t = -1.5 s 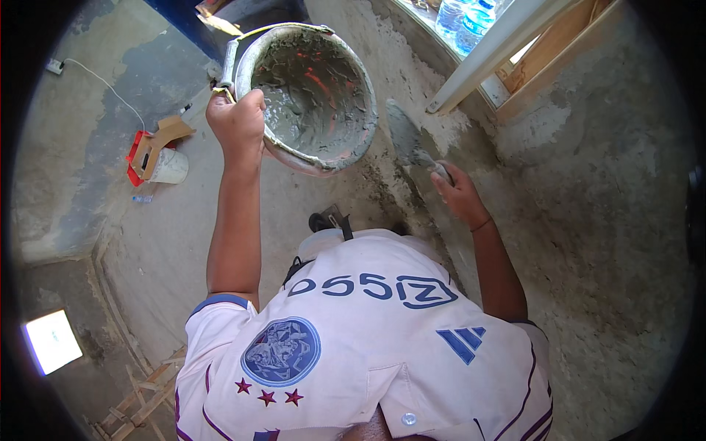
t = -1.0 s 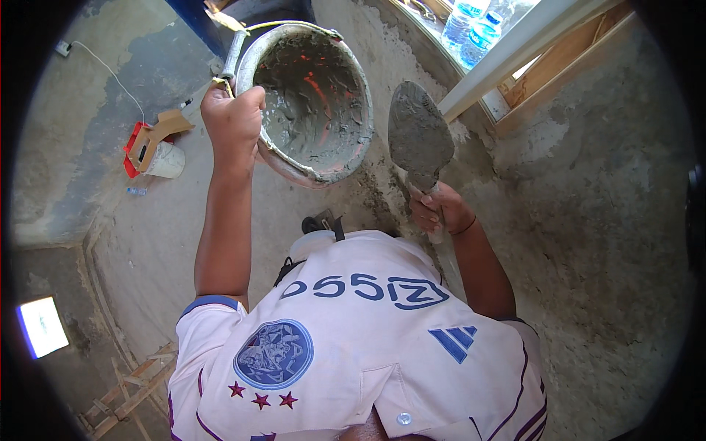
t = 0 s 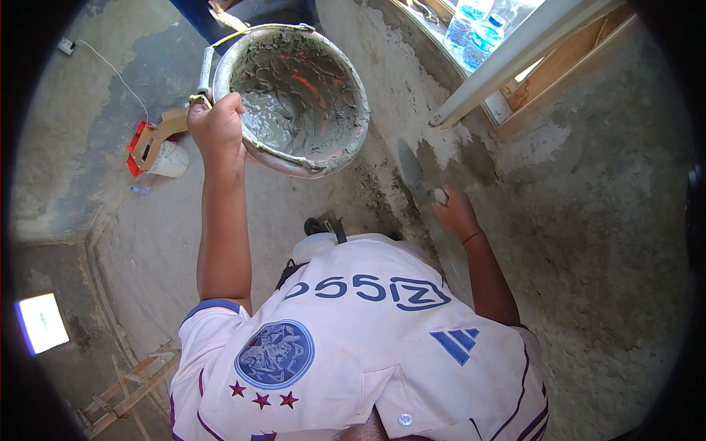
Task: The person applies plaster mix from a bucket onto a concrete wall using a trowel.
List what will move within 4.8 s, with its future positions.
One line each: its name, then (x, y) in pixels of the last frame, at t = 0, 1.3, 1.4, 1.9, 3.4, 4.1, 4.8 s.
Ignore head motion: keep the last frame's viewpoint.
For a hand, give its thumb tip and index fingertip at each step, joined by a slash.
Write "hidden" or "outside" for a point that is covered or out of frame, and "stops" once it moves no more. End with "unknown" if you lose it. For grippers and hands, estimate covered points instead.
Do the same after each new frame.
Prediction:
plaster-stained orange bucket: (290, 101) (304, 157) (317, 183) (341, 227) (347, 220) (345, 220) (338, 224)
pointed metal trowel: (416, 174) (389, 197) (392, 200) (441, 173) (443, 167) (423, 200) (408, 200)
left hand: (237, 101)/(226, 89) (276, 165)/(273, 164) (292, 188)/(290, 188) (321, 232)/(320, 230) (333, 230)/(333, 229) stops
right hand: (435, 201)/(441, 195) (384, 219)/(394, 223) (379, 216)/(390, 222) (416, 179)/(417, 185) (423, 190)/(424, 200) (412, 213)/(418, 222) (402, 214)/(407, 220)

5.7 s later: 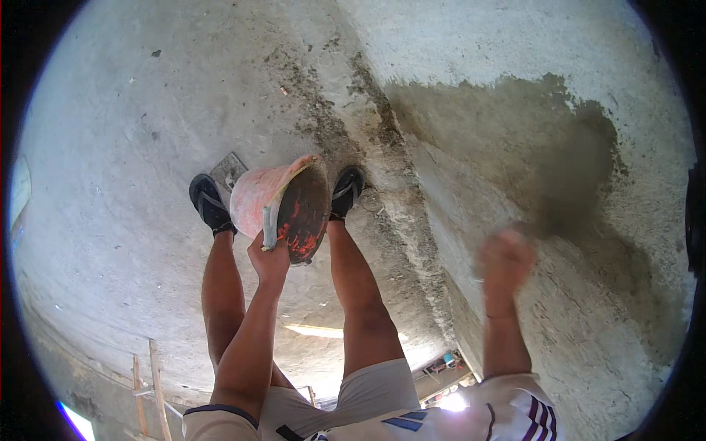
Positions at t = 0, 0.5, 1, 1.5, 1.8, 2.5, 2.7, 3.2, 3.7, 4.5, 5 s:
plaster-stained orange bucket: (281, 208) (286, 210) (282, 211) (284, 205) (292, 203) (288, 206) (298, 203) (286, 204) (304, 201) (298, 195) (305, 193)
pointed metal trowel: (563, 187) (406, 113) (557, 160) (405, 121) (548, 154) (403, 124) (463, 144) (424, 144) (449, 136) (406, 128) (603, 268)
left hand: (279, 237)/(278, 228) (281, 239)/(281, 233) (280, 241)/(280, 231) (280, 237)/(278, 230) (285, 238)/(283, 229) (282, 240)/(280, 231) (289, 236)/(285, 228) (281, 239)/(280, 231) (295, 232)/(293, 227) (281, 230)/(278, 227) (287, 226)/(284, 225)
right hand: (494, 232)/(487, 232) (401, 135)/(410, 145) (489, 208)/(485, 206) (404, 144)/(413, 150) (518, 208)/(507, 211) (399, 151)/(408, 158) (449, 180)/(454, 181) (415, 183)/(420, 183) (437, 169)/(442, 172) (397, 150)/(405, 158) (532, 267)/(525, 267)

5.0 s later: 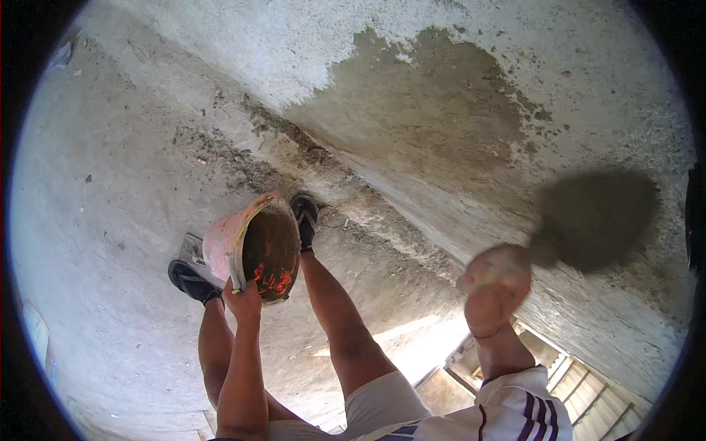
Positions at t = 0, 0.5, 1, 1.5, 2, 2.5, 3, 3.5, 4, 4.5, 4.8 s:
pointed metal trowel: (585, 226) (479, 190) (466, 203) (448, 203) (426, 156) (433, 149) (443, 155) (484, 153) (545, 185) (455, 185) (518, 148)
right hand: (485, 257)/(480, 255) (454, 256)/(455, 261) (432, 262)/(432, 269) (419, 255)/(414, 260) (418, 223)/(428, 226) (420, 228)/(427, 230) (425, 239)/(423, 248) (444, 234)/(444, 246) (470, 243)/(462, 254) (423, 243)/(427, 249) (461, 233)/(454, 246)

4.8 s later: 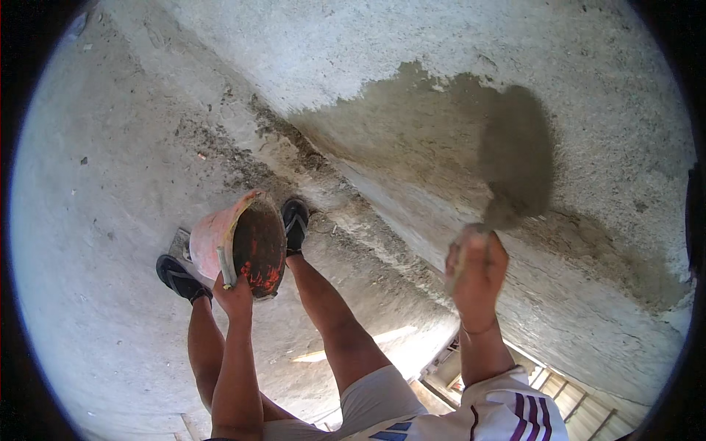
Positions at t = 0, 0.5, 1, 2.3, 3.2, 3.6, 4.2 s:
plaster-stained orange bucket: (239, 243) (237, 245) (236, 245) (234, 229) (232, 244) (234, 253) (235, 244)
pointed metal trowel: (513, 165) (462, 161) (351, 173) (349, 148) (423, 195) (339, 141) (502, 237)
right hand: (462, 233)/(454, 245) (431, 233)/(427, 244) (338, 206)/(346, 216) (338, 157)/(319, 163) (379, 192)/(366, 184) (327, 150)/(313, 164) (456, 231)/(424, 201)

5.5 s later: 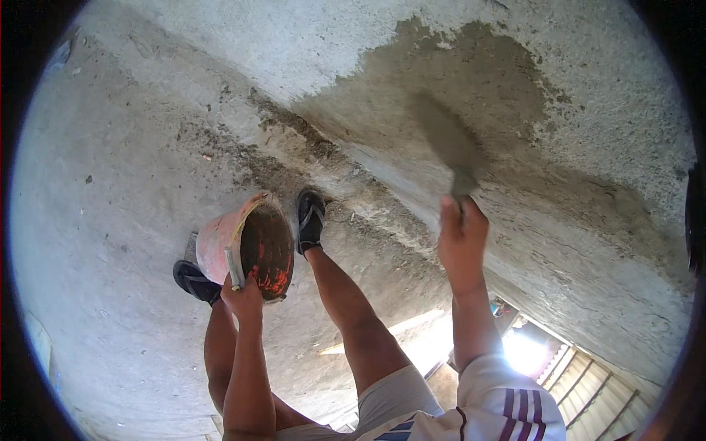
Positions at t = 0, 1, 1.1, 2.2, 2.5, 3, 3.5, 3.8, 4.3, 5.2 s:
plaster-stained orange bucket: (247, 247) (259, 244) (260, 243) (257, 249) (258, 250) (257, 254) (254, 255) (253, 252) (232, 303) hidden
pointed metal trowel: (450, 146) (486, 169) (470, 163) (399, 146) (402, 151) (506, 143) (516, 136) (395, 142) (347, 299) outside
left hand: (246, 281)/(242, 276) (261, 280)/(258, 276) (260, 280)/(258, 275) (263, 282)/(260, 278) (263, 284)/(259, 274) (264, 285)/(261, 277) (264, 284)/(260, 276) (262, 282)/(257, 272) (228, 343)/(225, 335) unknown
right hand: (446, 199)/(449, 209) (447, 222)/(449, 226) (440, 222)/(444, 226) (402, 191)/(407, 194) (406, 208)/(411, 206) (438, 205)/(437, 202) (453, 193)/(443, 198) (403, 190)/(408, 195) (386, 338)/(384, 319) (559, 438)/outside

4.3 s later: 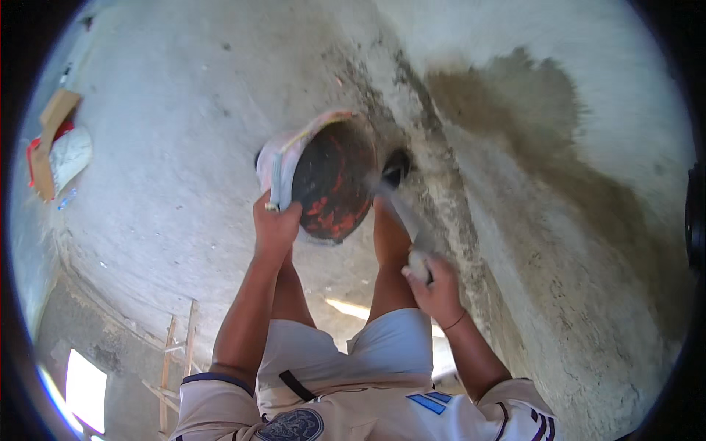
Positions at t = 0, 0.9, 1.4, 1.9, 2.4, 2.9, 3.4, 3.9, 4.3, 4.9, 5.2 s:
plaster-stained orange bucket: (319, 176) hidden hidden hidden hidden hidden hidden hidden hidden (122, 265) (117, 294)
pointed metal trowel: (406, 220) outside outside outside hidden outside (515, 334) (539, 318) (568, 291) (538, 199) (525, 167)
right hand: (417, 268)/(424, 253) (523, 412)/(527, 407) outside/(495, 439) (471, 434)/(475, 425) outside outside (510, 356)/(525, 330) (517, 347)/(530, 323) (530, 333)/(543, 308) (513, 246)/(513, 232) (511, 212)/(507, 203)

